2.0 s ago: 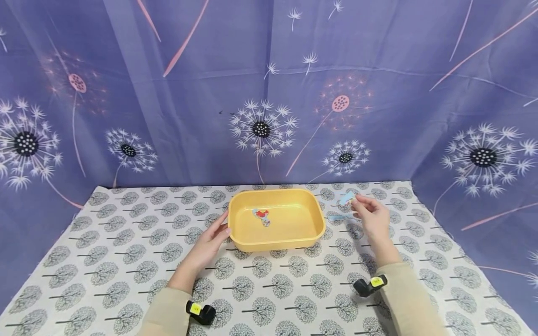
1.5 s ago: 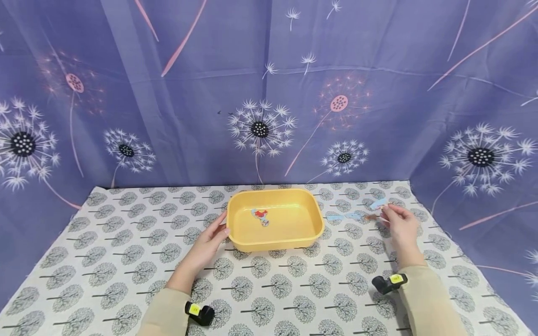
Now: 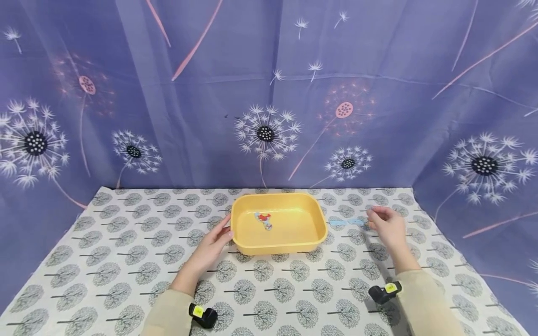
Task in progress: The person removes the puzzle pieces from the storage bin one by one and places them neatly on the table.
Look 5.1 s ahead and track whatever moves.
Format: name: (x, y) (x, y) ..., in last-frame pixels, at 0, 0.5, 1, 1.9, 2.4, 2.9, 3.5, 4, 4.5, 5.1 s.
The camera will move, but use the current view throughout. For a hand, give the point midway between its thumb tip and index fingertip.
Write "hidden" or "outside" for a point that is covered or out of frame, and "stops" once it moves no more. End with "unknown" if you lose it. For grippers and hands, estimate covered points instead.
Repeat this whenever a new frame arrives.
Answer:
red and yellow puzzle piece: (263, 217) (263, 217) (263, 217) (263, 217) (263, 217) (263, 218) (262, 218) (264, 215) (276, 212) (301, 209)
right hand: (373, 209) (339, 206) (313, 205) (274, 210) (266, 216) (268, 221) (269, 222) (272, 219) (284, 213) (311, 210)

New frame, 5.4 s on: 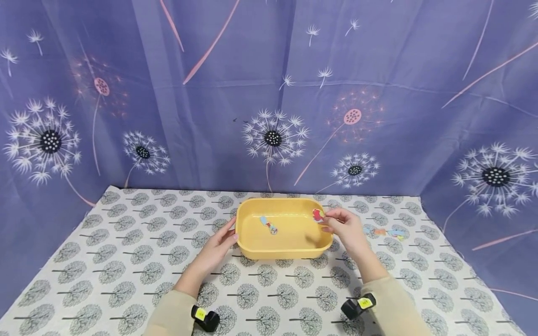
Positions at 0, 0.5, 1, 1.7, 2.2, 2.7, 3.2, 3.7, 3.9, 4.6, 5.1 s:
red and yellow puzzle piece: (318, 216) (335, 220) (347, 232) (348, 238) stops
right hand: (328, 218) (344, 222) (356, 228) (359, 232) (364, 229) (349, 223) (325, 215) (292, 216) (282, 217) (273, 231) (275, 230)

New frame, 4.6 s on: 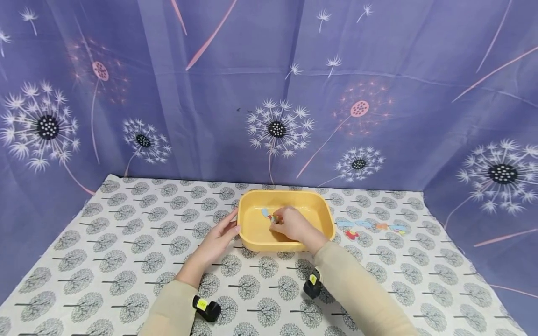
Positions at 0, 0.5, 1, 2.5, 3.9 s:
blue, red and grey puzzle piece: (270, 217) (270, 217) (270, 217) (347, 215) (379, 235)
right hand: (275, 224) (277, 223) (280, 216) (364, 210) (395, 231)

